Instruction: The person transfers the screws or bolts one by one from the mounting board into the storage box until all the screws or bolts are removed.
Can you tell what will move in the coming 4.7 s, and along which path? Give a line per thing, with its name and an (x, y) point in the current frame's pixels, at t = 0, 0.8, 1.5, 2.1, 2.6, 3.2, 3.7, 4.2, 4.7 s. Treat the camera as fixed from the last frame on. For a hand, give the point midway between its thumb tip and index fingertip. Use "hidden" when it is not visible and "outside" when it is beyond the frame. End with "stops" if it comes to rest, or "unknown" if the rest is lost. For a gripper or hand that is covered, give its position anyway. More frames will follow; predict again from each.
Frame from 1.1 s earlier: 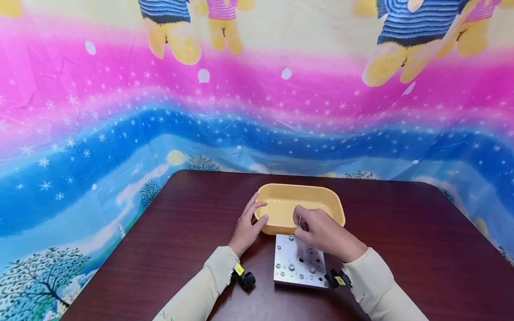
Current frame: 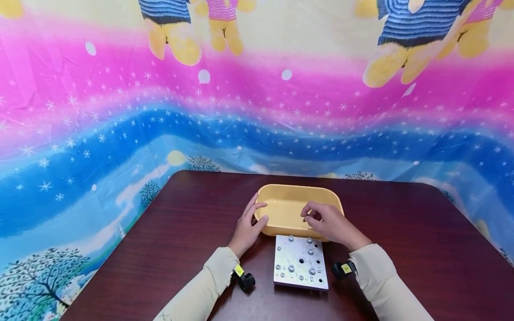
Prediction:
right hand: (308, 220) (303, 219) (304, 220) (304, 220) (304, 220) (308, 214) (306, 233) (301, 246) (302, 254)

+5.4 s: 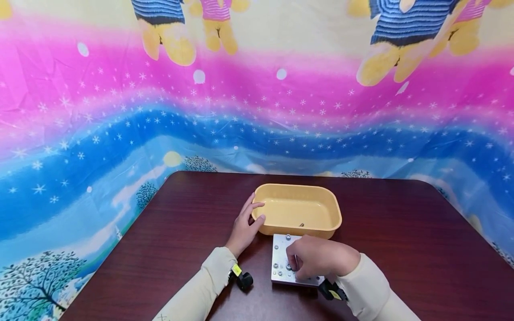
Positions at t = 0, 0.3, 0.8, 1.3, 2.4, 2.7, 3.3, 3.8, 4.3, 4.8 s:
small silver bolt: (298, 275) (298, 275) (298, 275) (298, 274) (297, 274) (297, 274) (295, 271) (290, 259) (297, 239) (302, 225)
right hand: (300, 275) (301, 276) (304, 277) (304, 278) (302, 279) (301, 279) (301, 272) (295, 254) (301, 234) (308, 221)

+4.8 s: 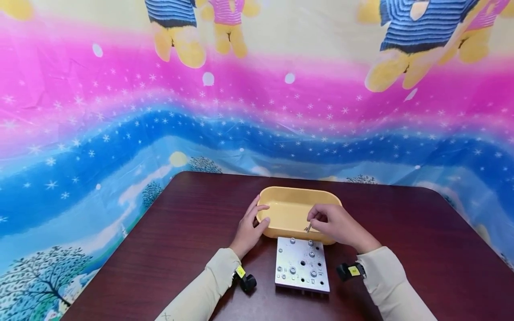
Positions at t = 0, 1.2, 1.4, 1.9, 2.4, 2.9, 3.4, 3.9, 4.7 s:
right hand: (313, 224) (312, 224) (312, 223) (312, 223) (312, 223) (311, 221) (311, 219) (308, 220) (292, 269)

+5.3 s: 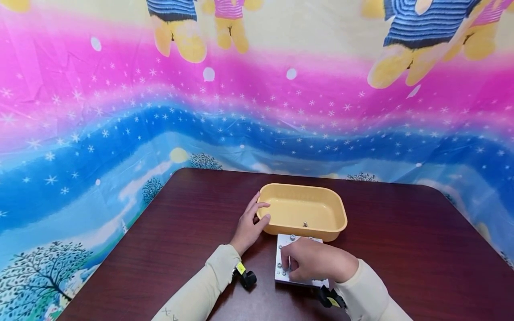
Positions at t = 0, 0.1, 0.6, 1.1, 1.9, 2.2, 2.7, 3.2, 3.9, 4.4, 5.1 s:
small silver bolt: (284, 273) (284, 273) (284, 273) (284, 273) (283, 272) (283, 273) (283, 272) (282, 268) (302, 235) (312, 222) (313, 221)
right hand: (291, 276) (292, 275) (292, 274) (293, 272) (286, 276) (286, 275) (287, 275) (287, 267) (307, 232) (316, 219) (316, 219)

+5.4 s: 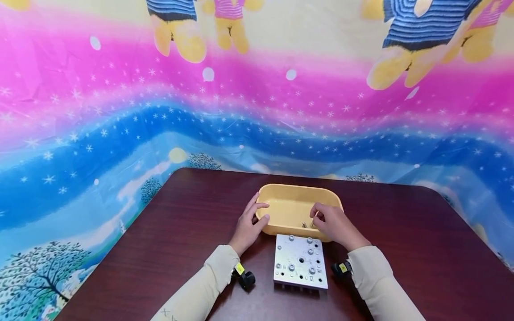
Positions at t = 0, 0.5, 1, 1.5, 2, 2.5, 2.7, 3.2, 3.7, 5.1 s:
right hand: (315, 219) (315, 217) (314, 212) (313, 212) (299, 241) (284, 264) (282, 267) (280, 269) (282, 268) (281, 264)

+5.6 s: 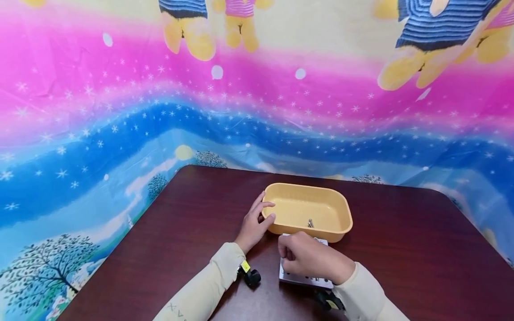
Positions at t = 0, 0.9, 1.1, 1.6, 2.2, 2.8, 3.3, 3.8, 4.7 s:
small silver bolt: (283, 261) (292, 244) (303, 233) (318, 223) (317, 222) (318, 223) (317, 223) (316, 224) hidden
right hand: (288, 262) (298, 242) (309, 231) (323, 221) (323, 217) (322, 218) (321, 217) (321, 215) (312, 218)

